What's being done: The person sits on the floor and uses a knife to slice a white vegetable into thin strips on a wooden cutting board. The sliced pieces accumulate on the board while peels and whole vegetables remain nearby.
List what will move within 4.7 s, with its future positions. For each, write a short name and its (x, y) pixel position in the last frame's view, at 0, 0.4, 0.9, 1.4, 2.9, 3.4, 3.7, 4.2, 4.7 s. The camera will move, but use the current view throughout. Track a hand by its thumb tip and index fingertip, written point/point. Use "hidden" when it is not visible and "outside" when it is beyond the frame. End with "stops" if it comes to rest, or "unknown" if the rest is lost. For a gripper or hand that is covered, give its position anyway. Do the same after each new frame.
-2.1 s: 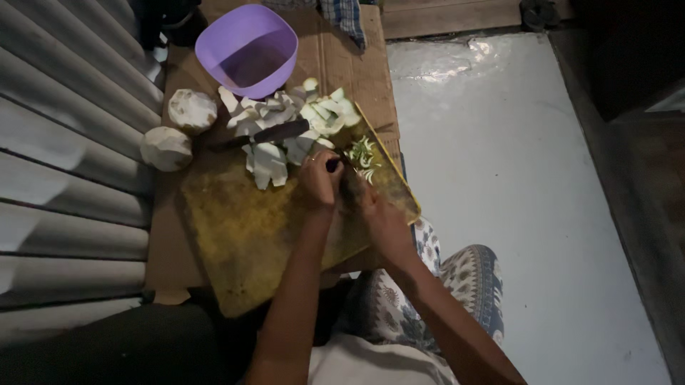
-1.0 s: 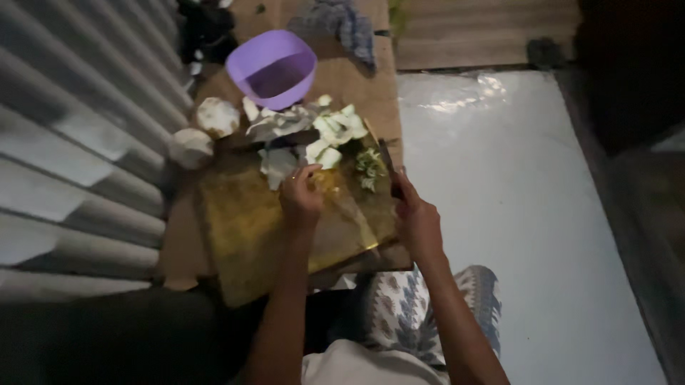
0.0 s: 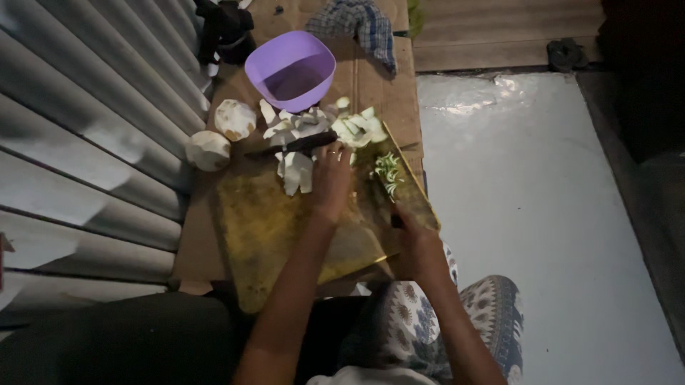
small red-handled knife: (387, 200) (387, 194) (373, 195) (377, 200) (379, 193) (385, 205) (377, 195) (375, 198) (379, 191)
green-skinned white vegetable piece: (349, 156) (350, 176) (349, 180) (355, 178) (361, 189) (354, 178) (354, 178) (359, 179) (360, 178)
left hand: (346, 166)/(348, 149) (350, 179)/(349, 168) (349, 178)/(349, 168) (349, 178)/(349, 171) (365, 188)/(353, 171) (356, 184)/(352, 171) (350, 185)/(354, 170) (355, 183)/(357, 174) (360, 187)/(353, 175)
right hand: (392, 246)/(398, 208) (397, 230)/(394, 197) (382, 245)/(378, 201) (390, 244)/(383, 203) (392, 241)/(389, 204) (390, 230)/(386, 208) (390, 245)/(383, 202) (390, 239)/(380, 203) (396, 241)/(387, 198)

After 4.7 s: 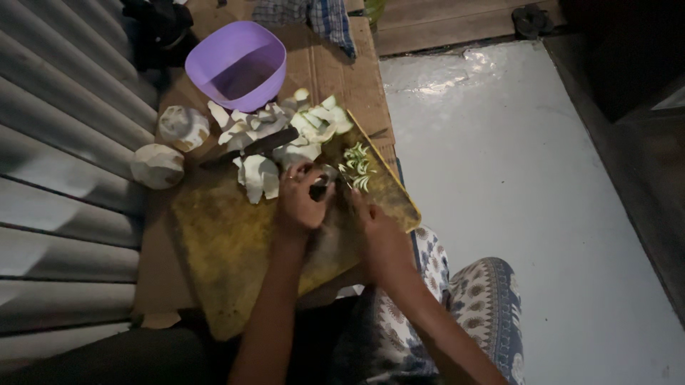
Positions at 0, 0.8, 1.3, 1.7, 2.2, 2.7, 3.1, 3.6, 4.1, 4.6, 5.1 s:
small red-handled knife: (349, 187) (344, 186) (336, 181) (353, 195) (345, 186) (342, 186) (339, 187) (340, 185) (347, 188) stops
left hand: (328, 185)/(319, 173) (326, 176)/(315, 162) (319, 172)/(316, 164) (317, 177)/(314, 161) (321, 176)/(317, 163) (323, 180)/(317, 166) (323, 178)/(318, 169) (325, 182)/(321, 170) (325, 177)/(318, 170) (324, 181)/(325, 166) (329, 183)/(326, 175)
right hand: (374, 237)/(358, 193) (364, 235)/(352, 191) (364, 233)/(349, 186) (381, 252)/(365, 209) (370, 232)/(354, 187) (357, 238)/(348, 188) (358, 226)/(347, 188) (357, 220)/(351, 185) (367, 227)/(356, 189) (360, 218)/(358, 184) (360, 228)/(360, 188)

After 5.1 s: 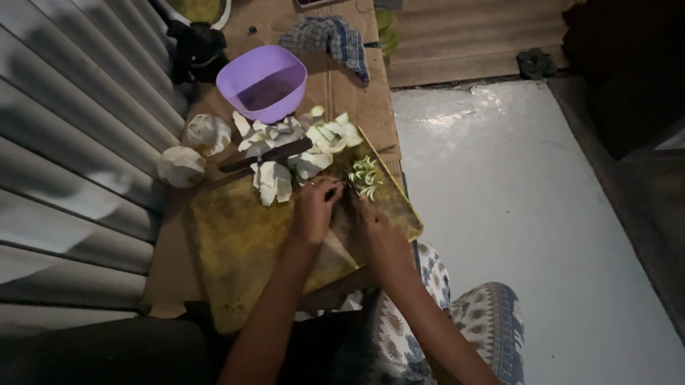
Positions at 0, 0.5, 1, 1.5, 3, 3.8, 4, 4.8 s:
green-skinned white vegetable piece: (341, 186) (340, 179) (338, 170) (339, 177) (337, 179) stops
left hand: (337, 191)/(335, 184) (335, 184)/(332, 173) (333, 174)/(333, 162) (334, 177)/(336, 170) (338, 184)/(335, 177) (336, 179)/(333, 172) (336, 182)/(331, 174) (337, 184)/(331, 166)
right hand: (364, 235)/(366, 196) (378, 235)/(366, 193) (371, 231)/(366, 190) (368, 234)/(359, 189) (368, 227)/(358, 186) (377, 246)/(368, 206) (371, 229)/(363, 190) (378, 247)/(368, 208)

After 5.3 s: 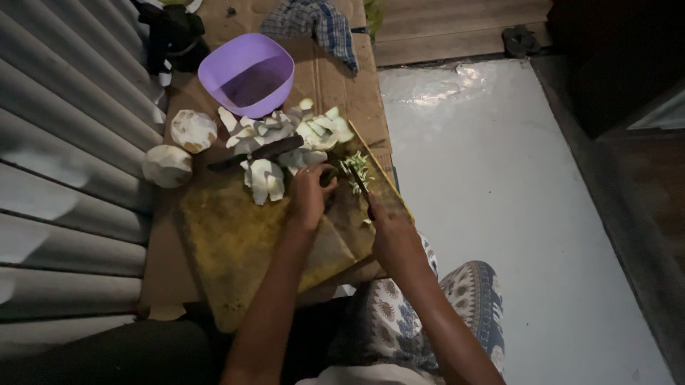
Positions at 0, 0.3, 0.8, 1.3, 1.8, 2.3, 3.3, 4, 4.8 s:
small red-handled knife: (362, 187) (357, 185) (352, 186) (347, 182) (349, 180) (345, 178) (342, 189) (352, 203) (356, 184)
right hand: (379, 225)/(371, 192) (378, 227)/(367, 190) (365, 225)/(360, 189) (342, 223)/(355, 183) (366, 231)/(359, 186) (342, 216)/(353, 177) (350, 226)/(348, 189) (344, 275)/(365, 209) (378, 227)/(366, 189)

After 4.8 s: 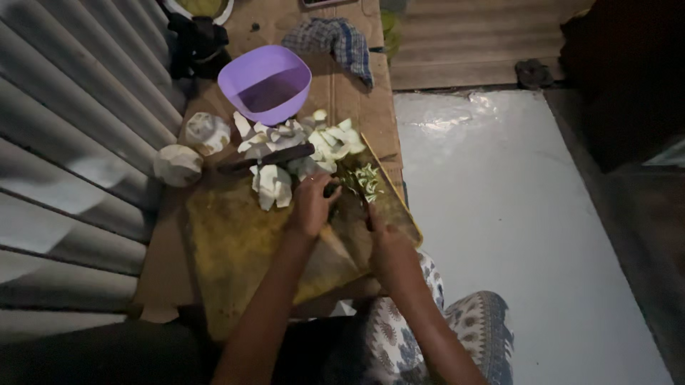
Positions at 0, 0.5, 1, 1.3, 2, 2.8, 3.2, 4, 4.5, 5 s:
small red-handled knife: (364, 201) (355, 197) (354, 203) (356, 200) (356, 197) (352, 189) (362, 204) (351, 198) (358, 210) (355, 199)
right hand: (383, 247)/(373, 207) (364, 241)/(363, 203) (369, 249)/(363, 209) (372, 249)/(367, 207) (364, 238)/(363, 202) (365, 228)/(359, 195) (380, 249)/(370, 209) (356, 231)/(358, 201) (349, 281)/(370, 217) (366, 242)/(363, 202)

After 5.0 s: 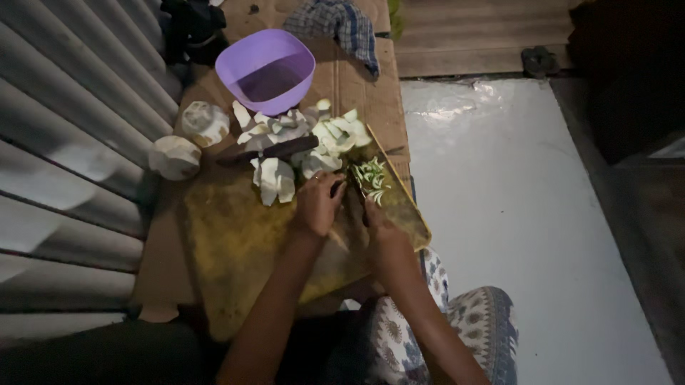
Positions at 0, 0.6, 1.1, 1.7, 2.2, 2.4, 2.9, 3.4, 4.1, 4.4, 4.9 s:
green-skinned white vegetable piece: (342, 181) (343, 183) (340, 187) (336, 188) (346, 194) (343, 195) (335, 193) (337, 193) (340, 188) stops
left hand: (341, 186)/(340, 178) (343, 185)/(341, 178) (343, 188)/(337, 178) (336, 197)/(340, 178) (340, 192)/(337, 178) (340, 197)/(329, 186) (337, 194)/(331, 189) (338, 191)/(331, 190) (340, 193)/(334, 184) (339, 191)/(333, 186) (335, 192)/(329, 181)
right hand: (372, 241)/(369, 200) (360, 223)/(364, 186) (372, 243)/(376, 209) (389, 242)/(382, 212) (383, 243)/(378, 204) (383, 248)/(378, 209) (350, 291)/(361, 213) (348, 272)/(359, 206) (374, 248)/(365, 207) (371, 259)/(365, 210) (376, 246)/(366, 218)

